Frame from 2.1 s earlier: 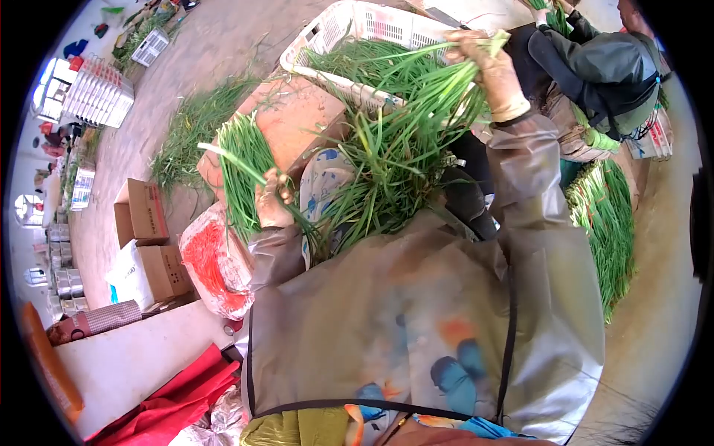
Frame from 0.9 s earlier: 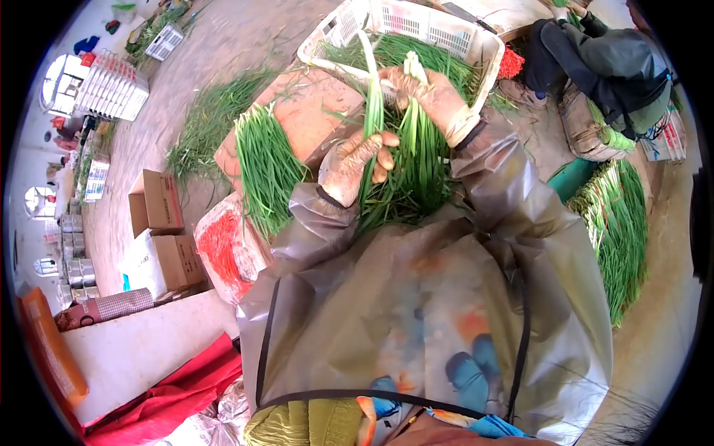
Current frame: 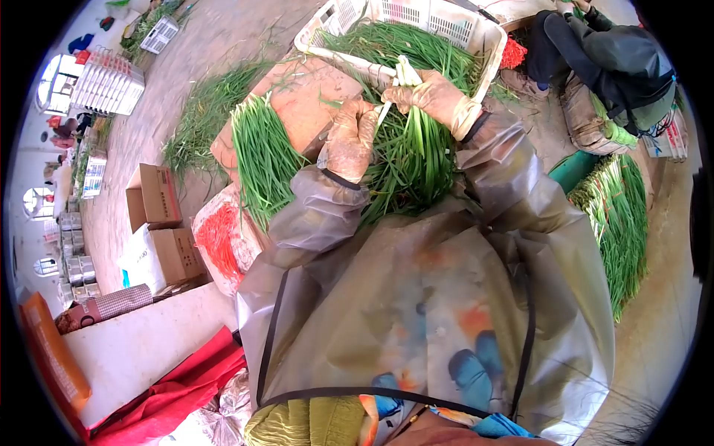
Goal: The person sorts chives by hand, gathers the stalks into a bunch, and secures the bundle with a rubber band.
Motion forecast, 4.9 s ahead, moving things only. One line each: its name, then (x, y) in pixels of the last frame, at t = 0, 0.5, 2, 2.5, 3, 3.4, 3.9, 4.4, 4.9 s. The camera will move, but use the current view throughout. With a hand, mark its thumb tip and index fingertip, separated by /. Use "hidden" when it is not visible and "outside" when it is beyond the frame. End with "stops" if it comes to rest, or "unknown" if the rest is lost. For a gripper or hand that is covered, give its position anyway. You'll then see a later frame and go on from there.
bunch of trimmed chives: (419, 128) (412, 142) (505, 84) (508, 58) (373, 116) (361, 143) (342, 147) (333, 150) (310, 159)
left hand: (370, 114)/(369, 114) (372, 115)/(370, 114) (345, 113)/(345, 114) (375, 159)/(371, 157) (339, 99)/(322, 25) (377, 122)/(401, 104) (301, 84)/(315, 77) (297, 100)/(312, 94) (262, 113)/(269, 109)
right hand: (386, 95)/(386, 91) (379, 108)/(383, 93) outside outside (325, 34)/(320, 42) (341, 31)/(329, 32) (343, 134)/(343, 120) (335, 126)/(341, 116) (394, 71)/(390, 65)

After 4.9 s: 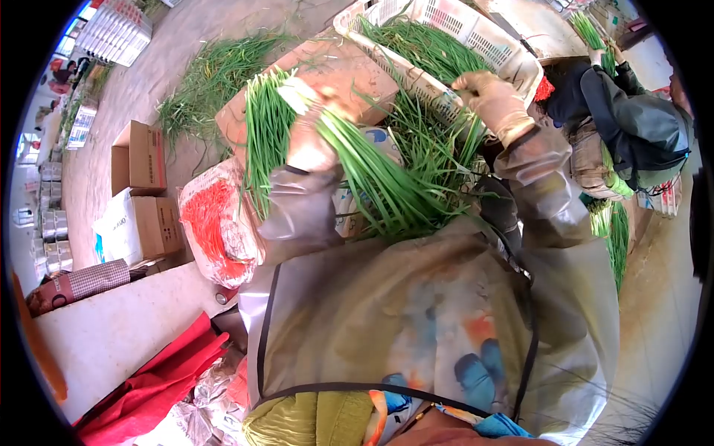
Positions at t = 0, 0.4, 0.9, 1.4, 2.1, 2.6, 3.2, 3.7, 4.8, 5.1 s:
bunch of trimmed chives: (363, 162) (258, 105) (251, 93) (284, 114) hidden hidden hidden hidden hidden hidden
large stack of sorted chives: (266, 132) (266, 132) (266, 132) (266, 132) (289, 103) (305, 114) (306, 101) stops
left hand: (319, 95)/(325, 93) (133, 120)/(136, 121) (185, 28)/(214, 9) (246, 126)/(238, 128) (287, 127)/(252, 113) (287, 110)/(256, 92) (445, 100)/(448, 89) (446, 113)/(449, 110) (372, 92)/(376, 100) (396, 126)/(398, 130)
right hand: (464, 92)/(460, 83) (487, 77)/(486, 75) (244, 121)/(245, 98) (267, 102)/(270, 106) (299, 129)/(299, 118) (495, 145)/(497, 151) (462, 114)/(456, 117) (478, 143)/(473, 143) (490, 110)/(495, 110) (481, 113)/(486, 114)

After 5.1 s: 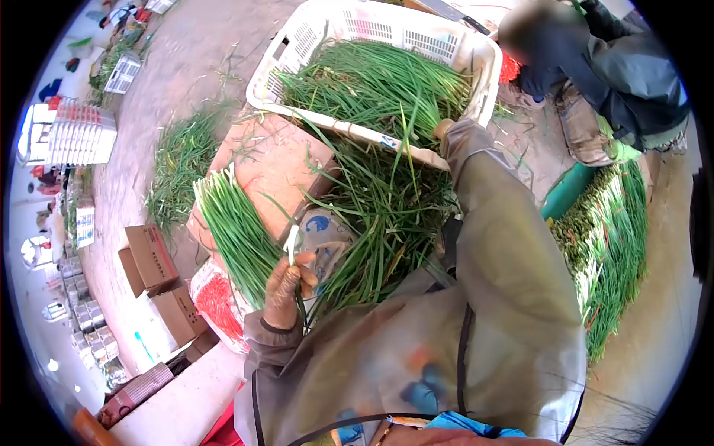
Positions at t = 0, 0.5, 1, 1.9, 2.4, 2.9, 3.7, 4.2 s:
small bunch of chives: (418, 106) (453, 42) (362, 303) (337, 311) (322, 305) (328, 299) (340, 300) (361, 298)
left hand: (295, 270)/(308, 257) (319, 259)/(331, 246) (361, 332)/(370, 281) (339, 326)/(351, 306) (330, 322)/(331, 301) (330, 321)/(342, 303) (339, 300)/(329, 274) (334, 304)/(333, 284)
right hand: (435, 134)/(443, 132) (459, 84)/(462, 89) (402, 296)/(382, 282) (359, 289)/(359, 280) (387, 226)/(377, 224) (338, 282)/(338, 272) (330, 286)/(338, 252) (400, 241)/(393, 236)

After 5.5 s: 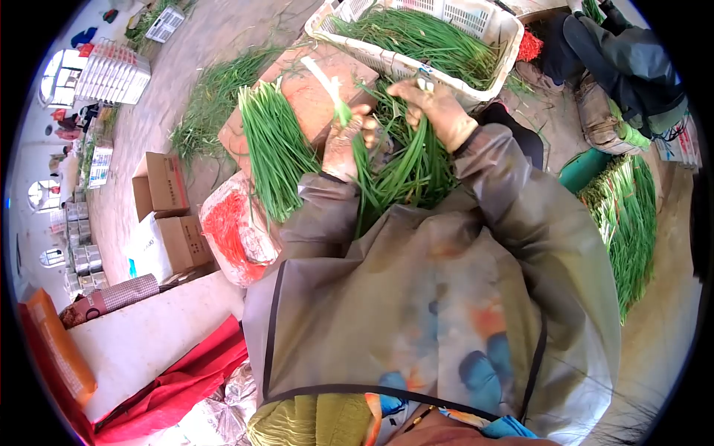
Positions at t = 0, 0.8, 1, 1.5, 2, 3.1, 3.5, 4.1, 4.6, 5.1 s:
small bunch of chives: (407, 156) (418, 159) (442, 142) (447, 128) (514, 104) (466, 112) (384, 148) (218, 171) (205, 215) (277, 129)
tangled handful of loose chives: hidden hidden hidden hidden hidden hidden (433, 174) (421, 170) (443, 133) (437, 135)
left hand: (358, 119)/(364, 111) (388, 133)/(407, 156) (385, 137)/(399, 162) (350, 150)/(356, 139) (390, 188)/(382, 167) (320, 162)/(301, 141) (407, 142)/(413, 122) (159, 236)/(159, 227) (136, 217)/(139, 196) (262, 102)/(258, 99)
right hand: (400, 89)/(393, 95) (392, 125)/(388, 120) (438, 69)/(434, 74) (468, 39)/(464, 38) outside/(591, 4) (408, 30)/(389, 30) (391, 7)/(379, 12) (441, 184)/(439, 175) (474, 112)/(473, 106) (445, 146)/(453, 144)

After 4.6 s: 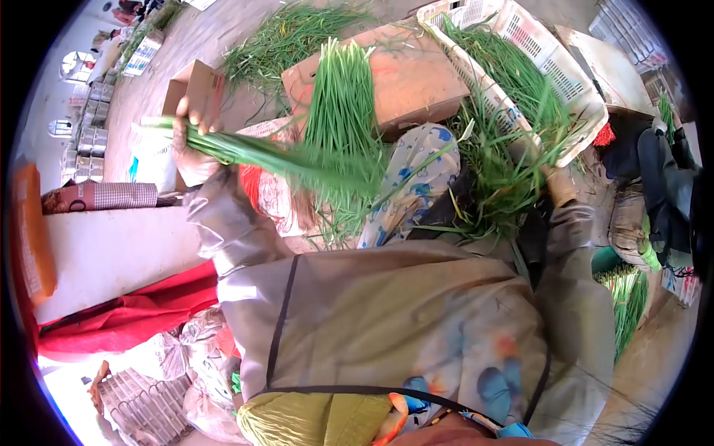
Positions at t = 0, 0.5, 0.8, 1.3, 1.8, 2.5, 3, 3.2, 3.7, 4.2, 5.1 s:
small bunch of chives: (257, 154) (350, 95) hidden hidden hidden hidden hidden hidden hidden hidden hidden
tangled handful of loose chives: (508, 178) (498, 176) (495, 168) (539, 132) (495, 183) (495, 154) (495, 154) (495, 154) (495, 154) hidden hidden
a few chive stalks: hidden hidden hidden hidden hidden (460, 148) (472, 130) (463, 117) (426, 150) (441, 99) (322, 98)
left hand: (175, 123)/(188, 100) (347, 62)/(343, 57) (324, 61)/(310, 52) (453, 175)/(460, 164) (426, 143)/(414, 117) (456, 113)/(455, 102) (478, 112)/(475, 112) (460, 86)/(461, 83) (453, 106)/(442, 87) (440, 59)/(457, 63) (316, 48)/(318, 50)
right hand: (539, 173)/(540, 166) (500, 188)/(505, 189) (501, 182)/(508, 185) (593, 125)/(584, 119) (533, 201)/(532, 199) (488, 153)/(491, 153) (503, 168)/(505, 156) (525, 154)/(523, 149) (460, 170)/(464, 164) (454, 128)/(451, 106) (415, 165)/(416, 171)

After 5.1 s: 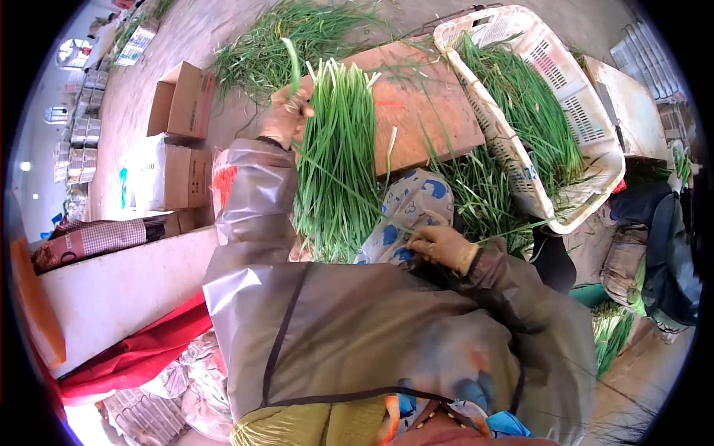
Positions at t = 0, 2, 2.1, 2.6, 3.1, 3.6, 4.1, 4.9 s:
handful of untrimmed chives: hidden (568, 132) (568, 132) (556, 123) (567, 119) (621, 112) (585, 172) (509, 241)
left hand: (305, 90)/(308, 89) (503, 237)/(498, 236) (500, 235)/(496, 230) (501, 219)/(498, 214) (501, 221)/(499, 213) (526, 218)/(527, 209) (610, 243)/(647, 201) (494, 277)/(507, 243)
right hand: (413, 245)/(413, 247) (572, 172)/(571, 170) (572, 164)/(576, 162) (565, 163)/(579, 155) (570, 161)/(569, 161) (614, 159)/(613, 153) (587, 244)/(588, 199) (540, 258)/(556, 230)

